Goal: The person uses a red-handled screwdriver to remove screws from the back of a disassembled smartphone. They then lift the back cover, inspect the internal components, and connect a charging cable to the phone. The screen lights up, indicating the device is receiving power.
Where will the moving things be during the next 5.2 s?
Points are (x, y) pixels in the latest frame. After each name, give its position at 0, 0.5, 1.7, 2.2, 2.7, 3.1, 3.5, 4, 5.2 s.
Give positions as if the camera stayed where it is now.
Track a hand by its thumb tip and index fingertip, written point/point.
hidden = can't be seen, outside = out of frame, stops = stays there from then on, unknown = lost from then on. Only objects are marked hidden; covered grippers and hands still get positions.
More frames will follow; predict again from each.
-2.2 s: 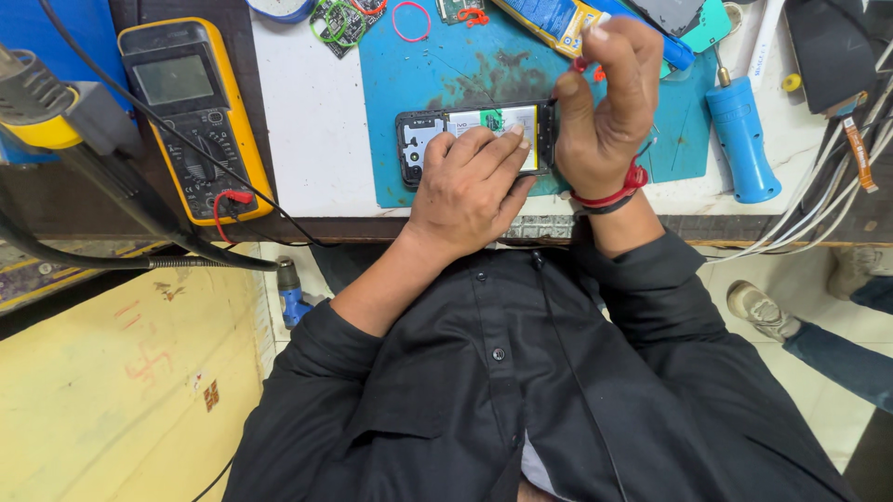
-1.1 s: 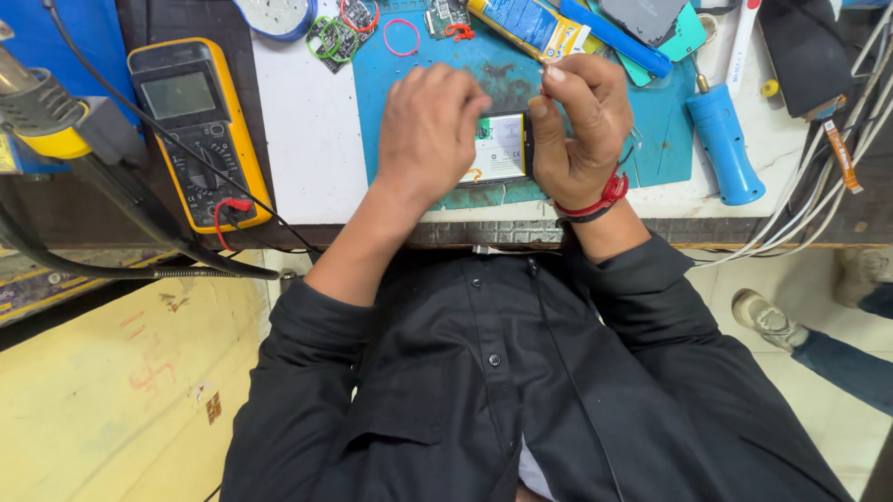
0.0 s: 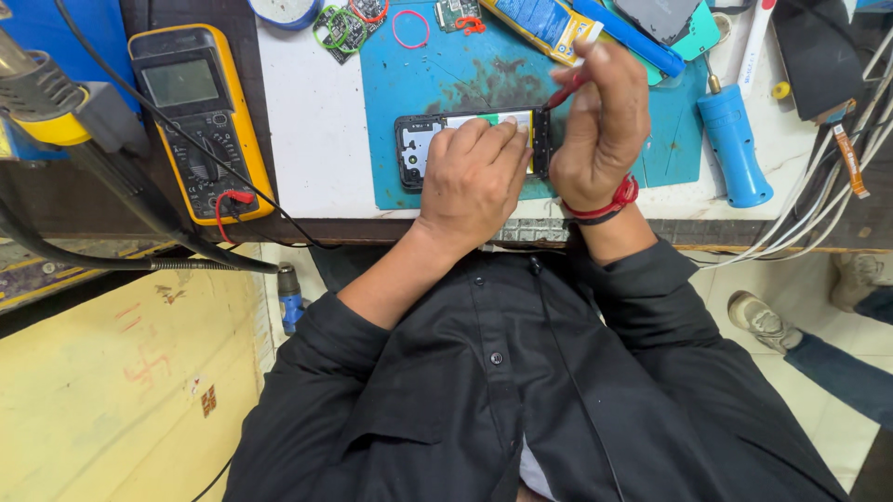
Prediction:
red-handled screwdriver: (568, 88) (601, 111) (569, 99) (563, 102) (570, 98) (568, 107) (571, 109) (575, 99) (622, 97)
right hand: (588, 89)/(592, 48) (613, 117)/(667, 75) (543, 104)/(577, 75) (570, 96)/(575, 75) (587, 99)/(592, 69) (579, 101)/(588, 72) (591, 109)/(589, 82) (581, 102)/(592, 64) (609, 103)/(657, 60)

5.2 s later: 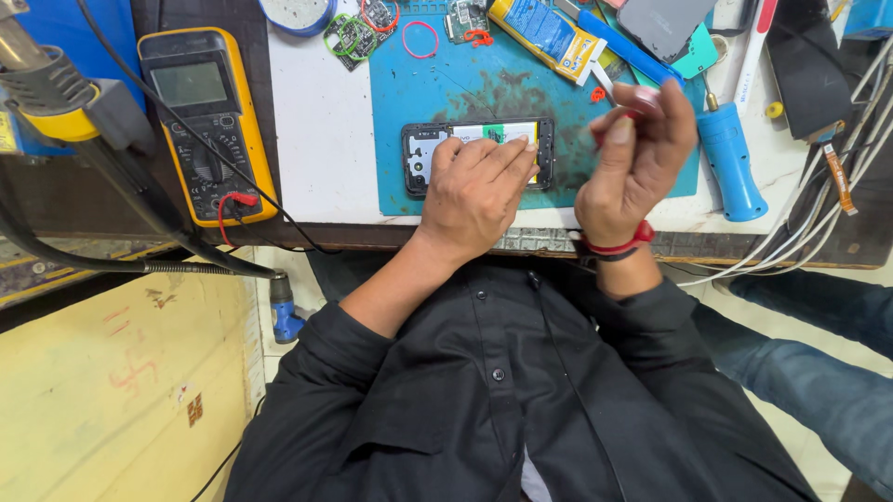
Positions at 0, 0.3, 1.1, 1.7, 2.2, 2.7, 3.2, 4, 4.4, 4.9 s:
red-handled screwdriver: (624, 112) (569, 124) (567, 128) (493, 41) (521, 65) (605, 134) (593, 126) (570, 130) (575, 119) (570, 126)
left hand: (533, 174)/(532, 145) (529, 173)/(531, 149) (522, 177)/(532, 154) (434, 100)/(436, 78) (423, 81)/(427, 36) (541, 188)/(524, 151) stops
right hand: (611, 116)/(658, 77) (552, 136)/(564, 84) (555, 129)/(565, 120) (476, 61)/(485, 40) (502, 69)/(500, 46) (613, 133)/(663, 96) (601, 126)/(642, 99) (557, 128)/(579, 114) (577, 120)/(596, 94) (591, 121)/(595, 95)

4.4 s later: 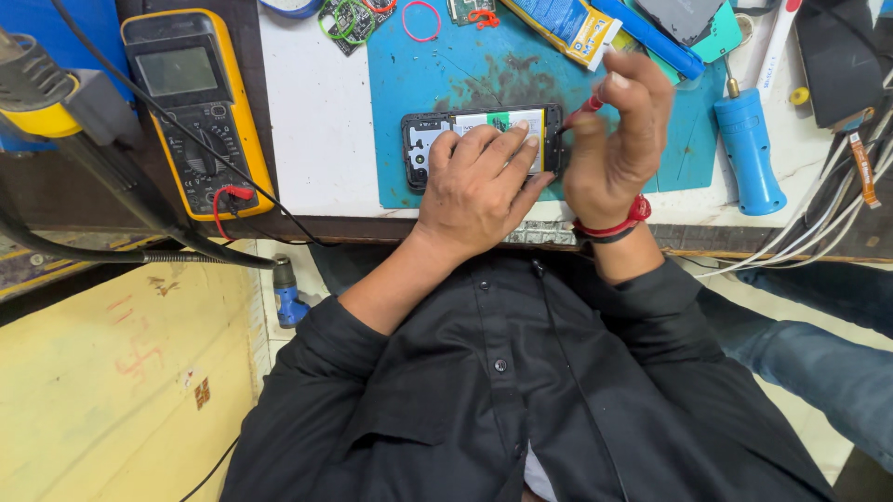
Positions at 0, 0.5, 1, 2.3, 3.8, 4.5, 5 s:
red-handled screwdriver: (586, 107) (580, 115) (596, 100) (586, 136) (590, 129) (603, 127) (598, 132)
left hand: (546, 179)/(531, 140) (545, 179)/(530, 141) (547, 178)/(532, 139) (536, 174)/(532, 159) stops
right hand: (588, 109)/(610, 81) (603, 109)/(608, 82) (586, 118)/(618, 83) (590, 132)/(609, 114) (598, 137)/(623, 99) (617, 133)/(668, 98) (610, 139)/(652, 108)

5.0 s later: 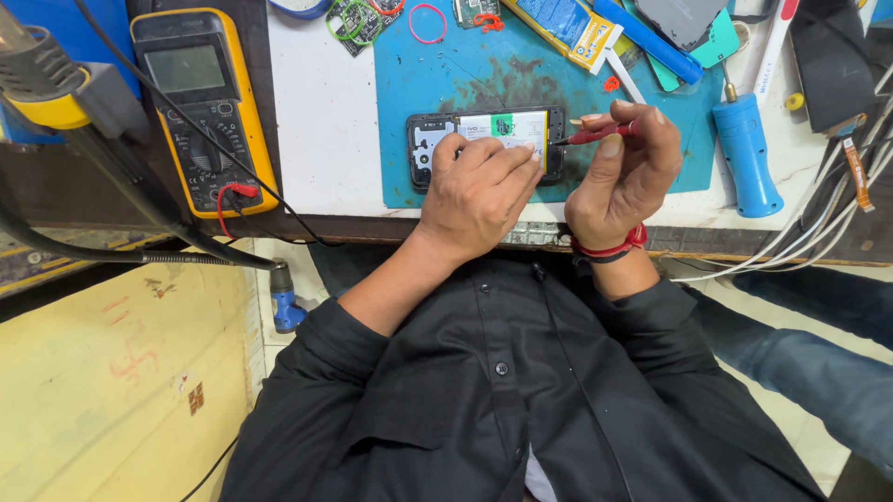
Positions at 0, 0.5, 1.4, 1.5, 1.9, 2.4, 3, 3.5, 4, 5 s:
red-handled screwdriver: (600, 134) (579, 121) (566, 127) (573, 127) (574, 126) (614, 146) (608, 166) (562, 192) (569, 184) (564, 178)
left hand: (538, 176)/(535, 159) (539, 175)/(534, 162) (533, 177)/(534, 160) (535, 176)/(533, 159) (534, 176)/(535, 158) (537, 180)/(536, 163) (535, 177)/(530, 165) (534, 179)/(532, 164) (534, 177)/(532, 162) (407, 63)/(415, 16)
right hand: (611, 141)/(653, 111) (589, 116)/(609, 82) (574, 118)/(584, 99) (592, 124)/(591, 101) (590, 126)/(601, 93) (630, 154)/(678, 124) (616, 178)/(660, 154) (540, 202)/(560, 216) (558, 175)/(570, 185) (561, 181)/(571, 183)

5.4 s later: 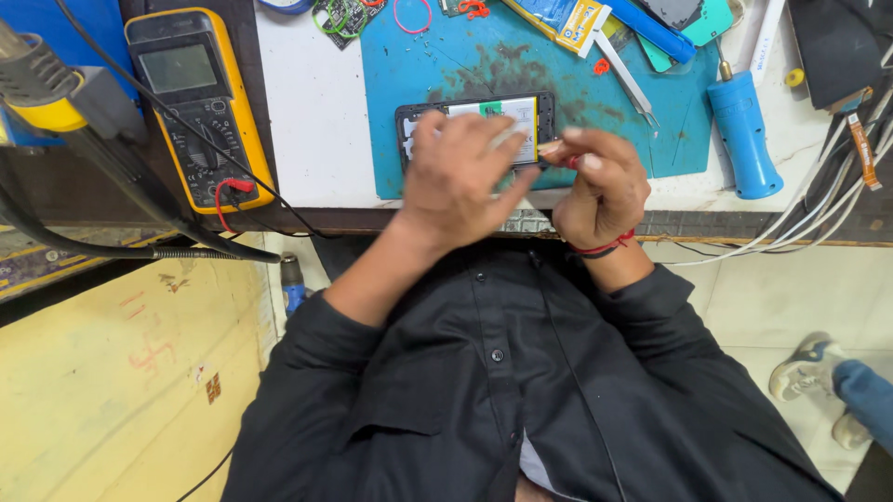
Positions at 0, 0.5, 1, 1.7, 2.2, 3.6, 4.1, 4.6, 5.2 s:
red-handled screwdriver: (572, 162) (566, 154) (576, 145) (620, 107) stops
smartphone with exposed battery: (476, 135) (476, 135) (476, 135) (476, 135) (476, 135) (522, 128) (468, 151) (474, 191) (469, 196)
left hand: (530, 173)/(519, 134) (536, 175)/(530, 143) (538, 175)/(532, 143) (424, 67)/(429, 34) (424, 197)/(423, 181) (488, 170)/(500, 133) (492, 166)/(496, 115) (492, 205)/(499, 183) (494, 209)/(496, 194)
right hand: (576, 164)/(585, 152) (583, 170)/(588, 150) (577, 155)/(607, 132) (620, 117)/(643, 82) (512, 180)/(527, 98) (611, 156)/(514, 173) (512, 211)/(575, 160) (532, 182)/(576, 172) (536, 182)/(567, 176)

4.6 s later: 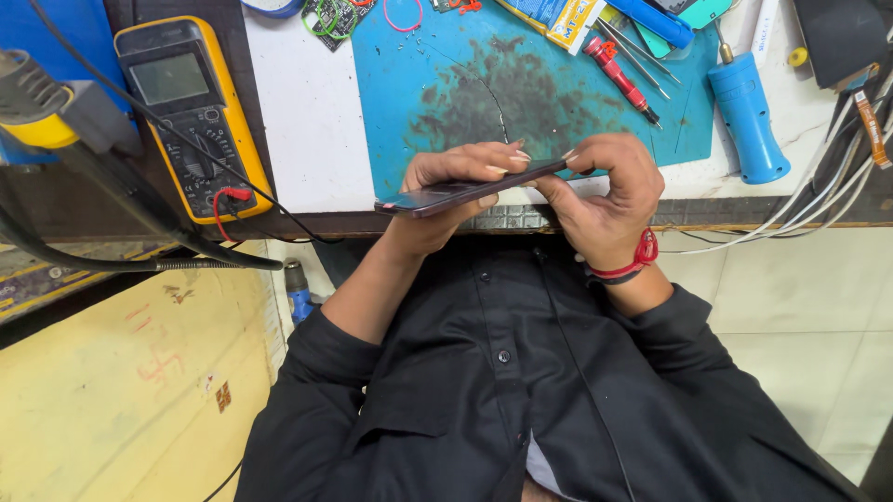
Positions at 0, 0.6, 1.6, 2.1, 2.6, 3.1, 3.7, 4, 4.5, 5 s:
smartphone with exposed battery: (474, 188) (469, 194) (453, 164) (452, 146) (453, 100) (463, 67) (529, 95) (499, 146) (466, 119) (440, 102)
left hand: (493, 202)/(499, 179) (495, 206)/(496, 191) (486, 179)/(485, 154) (478, 162)/(474, 123) (476, 109)/(465, 61) (496, 76)/(485, 43) (345, 163)/(483, 109) (506, 137)/(508, 99) (474, 115)/(468, 90) (442, 105)/(434, 80)
right hand: (532, 177)/(577, 165) (536, 176)/(568, 169) (513, 183)/(537, 163) (522, 163)/(547, 161) (514, 148)/(538, 148) (517, 137)/(537, 143) (602, 69)/(633, 62) (527, 104)/(558, 91) (530, 134)/(521, 148) (501, 190)/(525, 173)

